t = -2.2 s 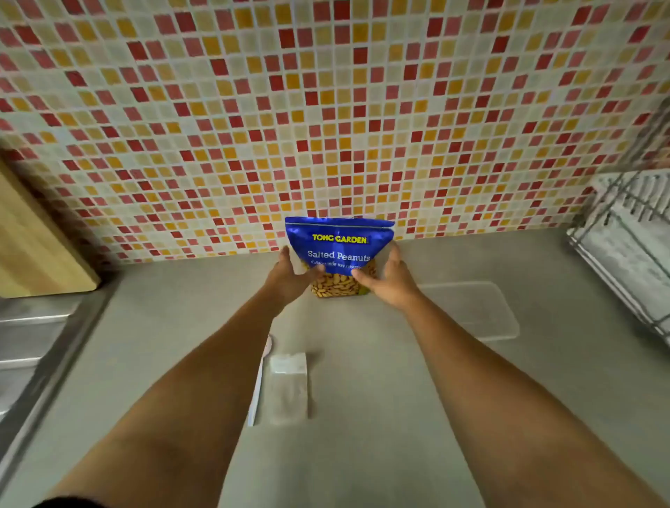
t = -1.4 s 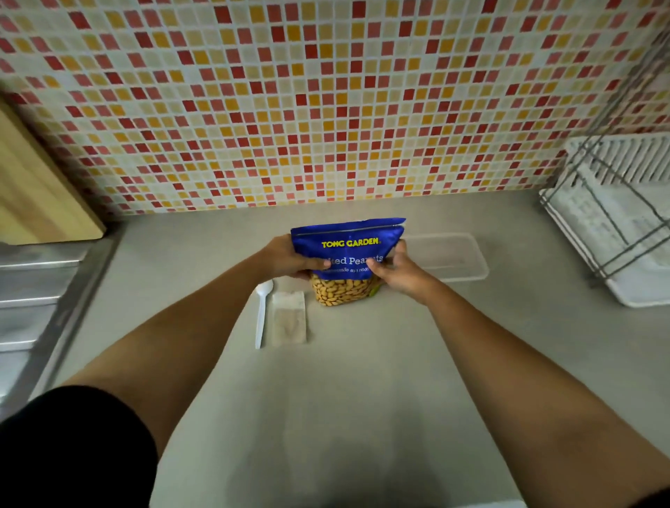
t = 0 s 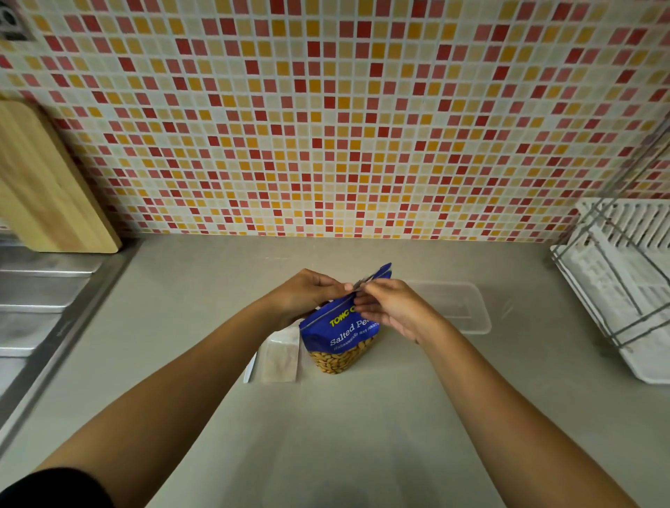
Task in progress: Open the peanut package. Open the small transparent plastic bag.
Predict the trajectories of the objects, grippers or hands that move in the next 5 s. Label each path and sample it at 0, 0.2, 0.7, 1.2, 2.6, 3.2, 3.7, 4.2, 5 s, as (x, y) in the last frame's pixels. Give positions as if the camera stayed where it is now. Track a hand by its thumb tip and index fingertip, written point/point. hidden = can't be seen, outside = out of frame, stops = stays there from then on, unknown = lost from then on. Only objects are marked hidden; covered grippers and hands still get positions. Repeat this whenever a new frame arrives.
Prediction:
blue salted peanut package: (341, 331) (340, 328) (344, 329) (341, 335) (344, 308) (342, 292) (342, 282) (338, 288) (338, 288)
left hand: (353, 288)/(353, 298) (352, 286)/(350, 297) (348, 291)/(348, 293) (350, 293)/(347, 295) (338, 248)/(339, 247) (313, 287)/(315, 281) (303, 275)/(312, 273) (275, 334)/(280, 324) (280, 336)/(281, 332)
right hand: (360, 283)/(354, 291) (359, 284)/(353, 289) (357, 276)/(354, 293) (356, 289)/(357, 302) (375, 283)/(381, 301) (360, 306)/(369, 279) (360, 301)/(370, 275) (351, 352)/(371, 336) (343, 373)/(362, 342)

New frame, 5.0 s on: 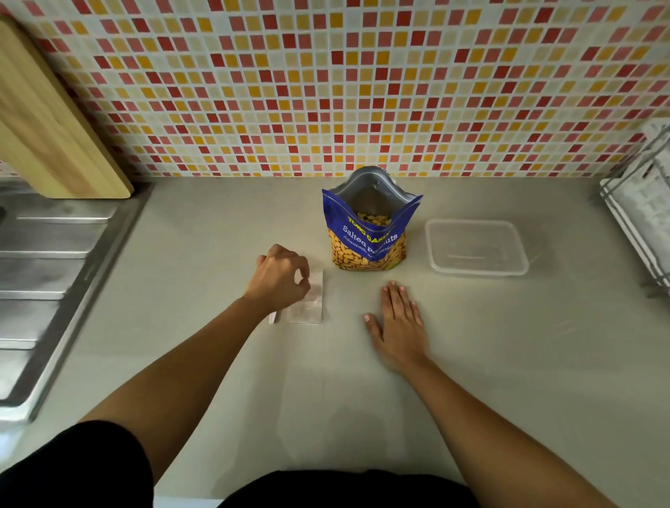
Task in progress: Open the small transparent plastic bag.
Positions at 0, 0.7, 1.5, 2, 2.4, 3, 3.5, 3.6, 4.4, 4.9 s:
small transparent plastic bag: (305, 296) (359, 286) (370, 267) (364, 259) (371, 268) (372, 285) (366, 277) (369, 274) (372, 267) (370, 285)
left hand: (304, 278)/(304, 274) (328, 269)/(340, 268) (337, 264)/(342, 257) (330, 259)/(336, 249) (334, 265)/(342, 259) (350, 275)/(351, 273) (335, 269)/(342, 268) (334, 267)/(343, 264) (333, 263)/(339, 260) (347, 277)/(352, 273)
right hand: (370, 314)/(387, 284) (374, 291)/(396, 253) (388, 271)/(407, 241) (390, 265)/(401, 239) (411, 265)/(431, 239) (346, 311)/(364, 258) (388, 279)/(401, 242) (394, 272)/(408, 234) (418, 253)/(442, 238) (343, 309)/(357, 253)

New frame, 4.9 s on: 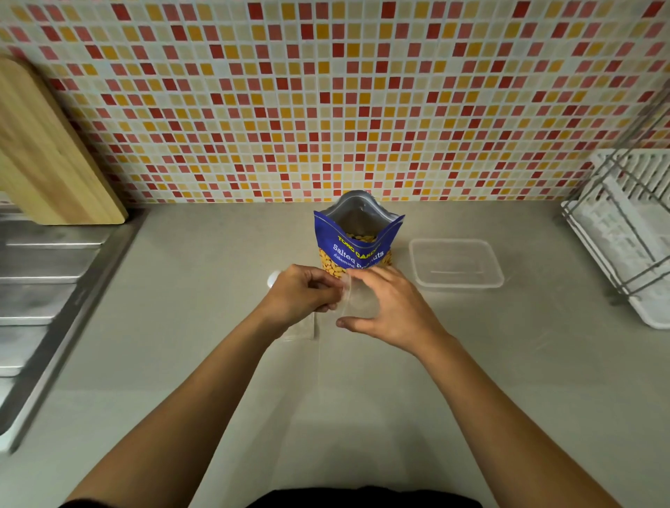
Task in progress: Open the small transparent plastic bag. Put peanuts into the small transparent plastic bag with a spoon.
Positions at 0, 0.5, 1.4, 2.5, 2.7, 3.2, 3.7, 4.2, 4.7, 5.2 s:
white plastic spoon: (273, 279) (273, 279) (324, 195) (352, 212) (356, 207) (343, 199) (324, 172) (342, 96) (351, 213) (354, 209)
small transparent plastic bag: (360, 296) (367, 280) (399, 243) (397, 234) (400, 231) (407, 218) (382, 217) (382, 203) (403, 227) (403, 230)
left hand: (339, 290)/(344, 286) (263, 294)/(264, 300) (308, 194)/(307, 190) (336, 197)/(335, 202) (333, 190)/(330, 191) (305, 182)/(307, 187) (283, 153)/(286, 160) (320, 70)/(323, 89) (348, 203)/(342, 203) (334, 196)/(340, 197)
right hand: (336, 320)/(347, 268) (353, 297)/(361, 257) (376, 248)/(394, 220) (377, 244)/(389, 212) (381, 239)/(393, 211) (384, 226)/(400, 196) (363, 228)/(380, 196) (365, 205)/(383, 180) (380, 222)/(392, 203) (380, 226)/(392, 206)

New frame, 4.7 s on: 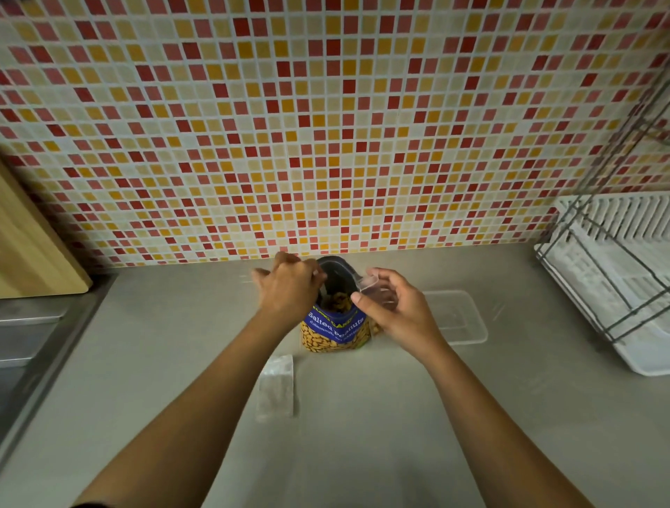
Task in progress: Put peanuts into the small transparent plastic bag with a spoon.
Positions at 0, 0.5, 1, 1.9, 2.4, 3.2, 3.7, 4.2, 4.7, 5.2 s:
white plastic spoon: (322, 288) (325, 284) (313, 277) (305, 247) (316, 208) (298, 277) stops
small transparent plastic bag: (378, 296) (378, 299) (377, 298) (352, 289) (352, 287) (369, 280) (390, 307) (493, 401) (490, 405) (480, 407)
left hand: (321, 270)/(315, 269) (306, 264)/(312, 264) (284, 254)/(284, 254) (289, 213)/(291, 217) (311, 160)/(317, 170) (298, 256)/(284, 238) (390, 326)/(396, 325) (485, 411)/(477, 412) (476, 405)/(452, 399) (294, 385)/(288, 376)
right hand: (354, 294)/(365, 270) (354, 298)/(366, 273) (355, 297)/(367, 273) (329, 294)/(347, 269) (332, 280)/(353, 258) (357, 251)/(381, 253) (404, 273)/(401, 270) (483, 372)/(490, 372) (488, 371)/(489, 367) (365, 407)/(366, 384)

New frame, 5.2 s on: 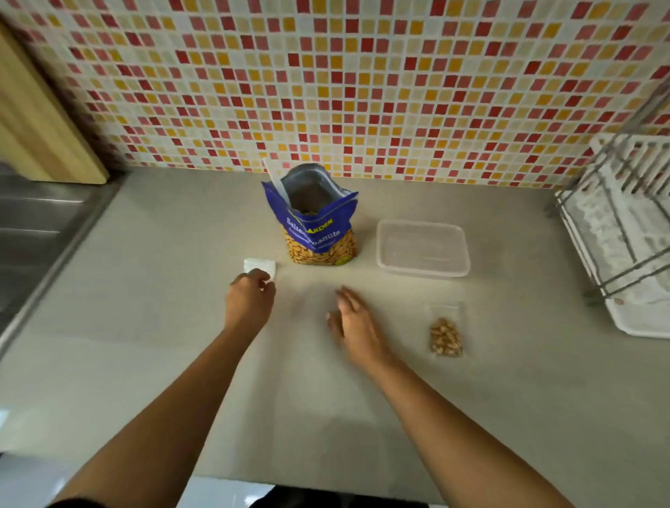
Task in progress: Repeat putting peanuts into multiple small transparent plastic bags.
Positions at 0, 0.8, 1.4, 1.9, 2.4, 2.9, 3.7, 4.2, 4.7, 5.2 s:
small transparent plastic bag: hidden (258, 285) (271, 278) (284, 242) (299, 225) (304, 202) (304, 186) (302, 195) (309, 186) (317, 189)
left hand: (268, 283)/(265, 276) (250, 275)/(252, 270) (249, 263)/(248, 262) (262, 242)/(256, 220) (266, 211)/(279, 197) (282, 198)/(287, 202) (266, 180)/(271, 183) (264, 185)/(268, 189) (284, 178)/(288, 178) (297, 183)/(303, 180)
right hand: (328, 311)/(337, 296) (305, 325)/(327, 295) (265, 300)/(296, 274) (277, 251)/(301, 228) (312, 219)/(330, 186) (324, 205)/(337, 197) (338, 183)/(336, 176) (343, 193)/(353, 168) (291, 219)/(312, 146) (293, 209)/(310, 156)

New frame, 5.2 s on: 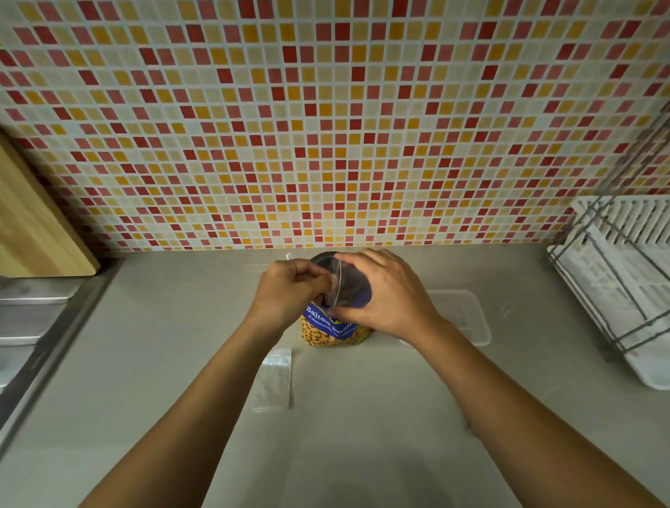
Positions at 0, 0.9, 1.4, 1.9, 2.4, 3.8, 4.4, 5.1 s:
white plastic spoon: (290, 257) (310, 274) (321, 284) (322, 275) (311, 276) (326, 280) (327, 281) (303, 275)
small transparent plastic bag: (348, 285) (375, 291) (374, 293) (377, 293) (381, 279) (374, 292) (376, 295) (386, 287)
left hand: (326, 279)/(334, 278) (311, 264)/(304, 267) (309, 261)/(313, 270) (298, 247)/(305, 254) (272, 247)/(277, 253) (315, 251)/(314, 258) (305, 257)/(317, 265) (267, 242)/(277, 249)
right hand: (326, 309)/(336, 251) (351, 300)/(359, 271) (351, 298)/(357, 273) (356, 284)/(359, 268) (356, 287)/(369, 254) (350, 291)/(360, 270) (355, 291)/(366, 271) (357, 289)/(371, 263)

